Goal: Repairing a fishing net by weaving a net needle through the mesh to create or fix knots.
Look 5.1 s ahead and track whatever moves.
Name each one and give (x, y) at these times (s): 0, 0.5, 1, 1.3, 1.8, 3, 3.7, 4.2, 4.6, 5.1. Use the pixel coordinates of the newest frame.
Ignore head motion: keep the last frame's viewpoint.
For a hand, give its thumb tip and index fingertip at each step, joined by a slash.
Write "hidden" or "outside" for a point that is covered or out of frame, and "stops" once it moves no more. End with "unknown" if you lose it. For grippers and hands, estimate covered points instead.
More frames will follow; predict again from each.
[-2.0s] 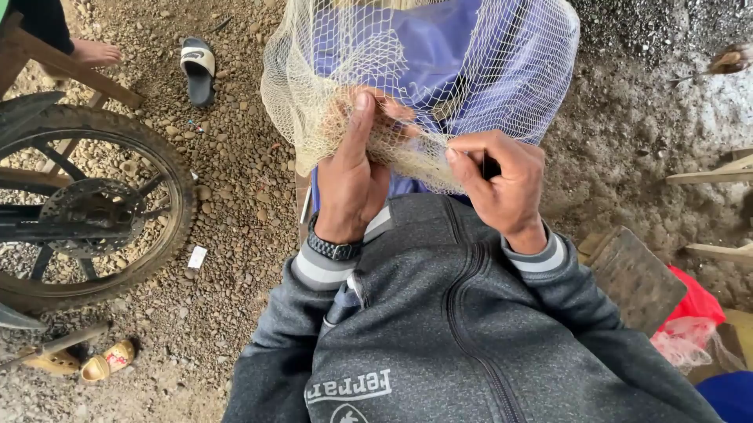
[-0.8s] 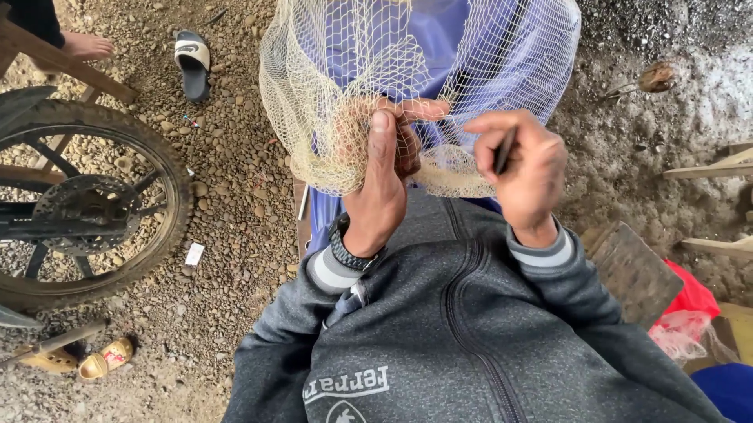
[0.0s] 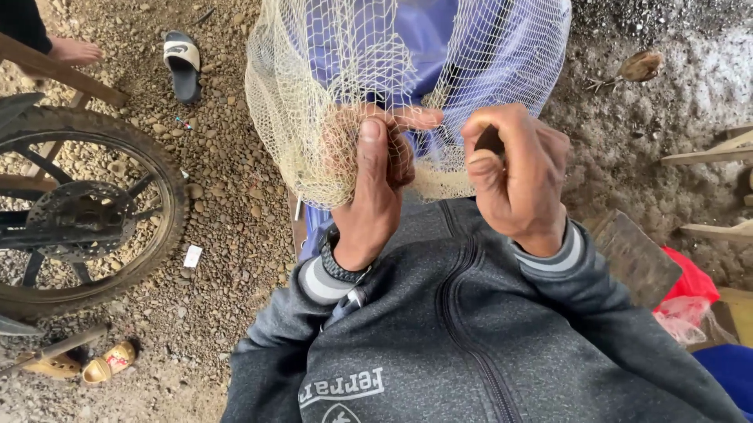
cream mesh fishing net: (382, 96) (381, 109) (378, 104) (372, 105) (370, 105) (373, 105) (363, 101) (366, 104) (366, 109) (370, 114)
dark-bladed knife with wooden handle: (489, 142) (467, 144) (468, 173) (469, 191) hidden (461, 193) hidden hidden (455, 148) (448, 149)
left hand: (377, 136)/(422, 127) (388, 164)/(394, 151) (396, 167)/(403, 139) (425, 167)/(463, 183) (432, 156)/(442, 180) (415, 152)/(421, 121) (365, 121)/(388, 118) (385, 145)/(400, 133) (413, 172)/(424, 143) (414, 181)/(432, 150)
right hand: (479, 162)/(464, 137) (446, 163)/(450, 137) (461, 145)/(443, 173) (459, 148)/(447, 178) (454, 149)/(429, 175) (451, 148)/(437, 203) (463, 167)/(443, 211) (452, 170)/(434, 191) (451, 159)/(444, 163) (445, 160)/(451, 162)

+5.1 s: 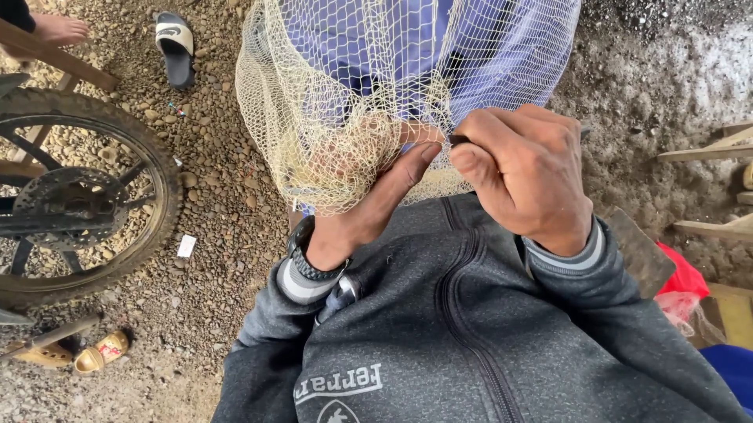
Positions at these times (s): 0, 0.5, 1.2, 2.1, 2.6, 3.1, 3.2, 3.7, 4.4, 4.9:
dark-bladed knife with wooden handle: (460, 140) hidden hidden hidden (470, 158) hidden hidden hidden hidden (499, 172)
left hand: (419, 173)/(438, 141) (398, 171)/(430, 149) (395, 180)/(430, 154) (414, 191)/(434, 152) unknown
right hand: (458, 152)/(461, 154) (463, 150)/(465, 176) (464, 146)/(447, 180) (462, 149)/(461, 179) (475, 131)/(453, 171) (462, 151)/(457, 167) (466, 144)/(458, 169) (461, 141)/(456, 184) (460, 142)/(451, 190) (471, 223)/(456, 173)

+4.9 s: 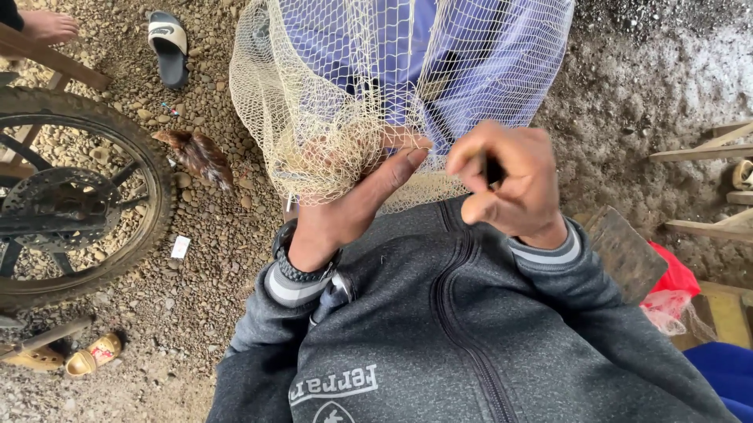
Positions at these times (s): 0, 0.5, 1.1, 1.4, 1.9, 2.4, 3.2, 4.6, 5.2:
cream mesh fishing net: (372, 101) (370, 99) (366, 93) (367, 90) (357, 90) (346, 90) (338, 90) (341, 94) (341, 98)
dark-bladed knife with wooden handle: (493, 170) (490, 111) (548, 81) (466, 165) (563, 77) (519, 54) (545, 30) hidden hidden
left hand: (404, 168)/(424, 139) (388, 176)/(419, 145) (370, 174)/(379, 125) (355, 161)/(383, 120) (352, 160)/(357, 134) (346, 116)/(370, 90) (331, 119)/(354, 103) (372, 144)/(367, 162) (377, 149)/(382, 155)
right hand: (465, 221)/(450, 172) (432, 95)/(431, 100) (513, 63)/(498, 49) (410, 172)/(415, 125) (519, 61)/(511, 57) outside (513, 62)/(495, 11) (395, 145)/(421, 159) (393, 137)/(426, 167)

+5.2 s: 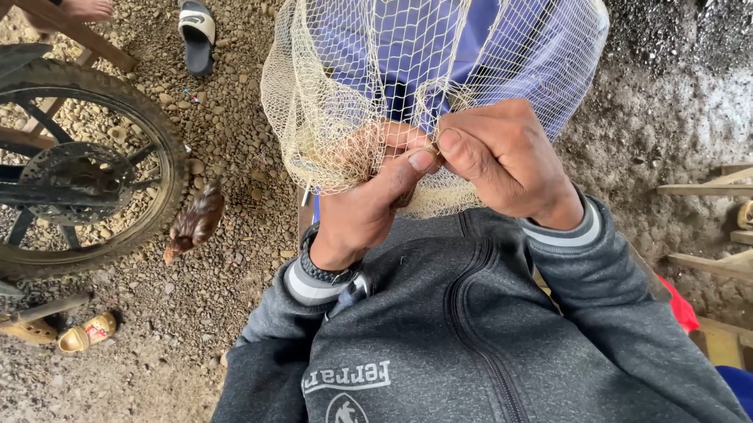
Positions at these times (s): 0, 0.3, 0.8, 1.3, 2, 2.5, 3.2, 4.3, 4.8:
cream mesh fishing net: (398, 99) (400, 99) (401, 99) (397, 101) (394, 97) (396, 94) (394, 89) stops
dark-bladed knife with wooden handle: hidden hidden hidden hidden hidden hidden (494, 132) (535, 154) (504, 178)
left hand: (427, 151)/(429, 157) (428, 154)/(433, 158) (429, 154)/(439, 174) (410, 176)/(424, 149) (382, 181)/(400, 144) (407, 170)/(404, 130) (387, 162)/(401, 134) (384, 196)/(391, 111) (403, 108)/(424, 96)
right hand: (447, 140)/(468, 173) (447, 141)/(471, 176) (450, 150)/(450, 183) (470, 128)/(445, 165) (458, 130)/(461, 175) (446, 153)/(436, 175) (447, 137)/(442, 143) (483, 144)/(482, 152) (459, 169)/(459, 175)

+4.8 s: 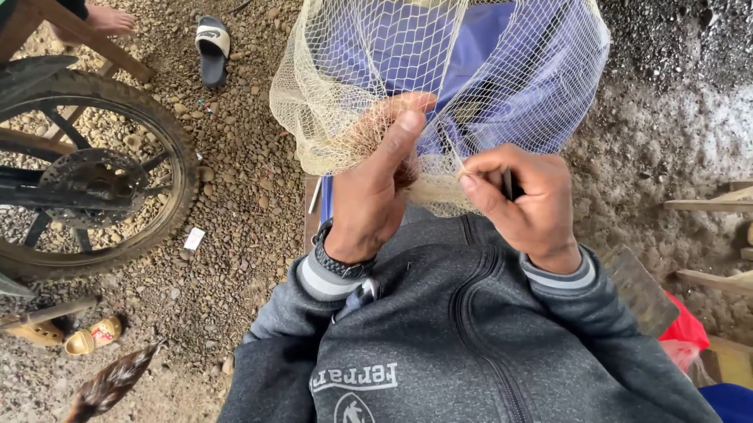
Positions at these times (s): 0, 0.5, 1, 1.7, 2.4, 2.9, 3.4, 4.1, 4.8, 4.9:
cream mesh fishing net: (406, 94) (406, 101) (406, 108) (411, 109) (411, 108) (412, 108) (412, 105) (418, 96) stops
dark-bladed knife with wooden handle: (508, 184) (524, 173) (507, 212) (509, 218) (507, 219) (510, 216) (531, 226) (491, 158) (532, 104) (536, 95)
left hand: (411, 117)/(431, 106) (394, 158)/(428, 136) (342, 147)/(430, 140) (362, 160)/(431, 148) (373, 163)/(431, 149) (369, 155)/(429, 146) (398, 197)/(427, 153) (405, 121)/(443, 104) (397, 128)/(415, 117) (393, 135)/(402, 110)
right hand: (464, 175)/(465, 182) (515, 154)/(491, 117) (462, 153)/(434, 118) (455, 155)/(437, 132) (454, 153)/(437, 135) (453, 148)/(438, 134) (484, 146)/(465, 124) (449, 124)/(477, 58) (471, 75)/outside (472, 59)/outside

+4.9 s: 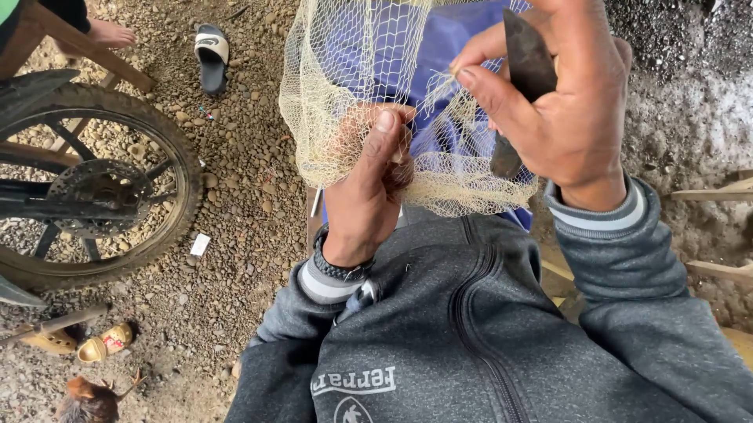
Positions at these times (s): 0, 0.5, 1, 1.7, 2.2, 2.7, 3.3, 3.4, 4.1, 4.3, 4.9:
dark-bladed knife with wooden handle: (524, 94) (525, 118) (533, 122) (520, 199) (495, 267) (515, 220) (449, 165) (450, 165) (446, 163) stops
left hand: (386, 138)/(394, 112) (383, 133)/(398, 104) (383, 148)/(396, 113) (376, 115)/(397, 131) (400, 136)/(409, 129) (381, 181)/(396, 138) (398, 166)/(418, 127) (399, 168)/(418, 128) (384, 177)/(409, 142) (398, 190)/(408, 138) (391, 198)/(409, 144)
right hand: (458, 60)/outside (465, 86)/(505, 23) (479, 88)/(518, 25) (517, 158)/(497, 140) (504, 198)/(470, 272) (517, 178)/(500, 211) (442, 147)/(441, 170) (441, 145)/(439, 169) (436, 138)/(440, 160) (439, 145)/(440, 168) (436, 141)/(436, 165)

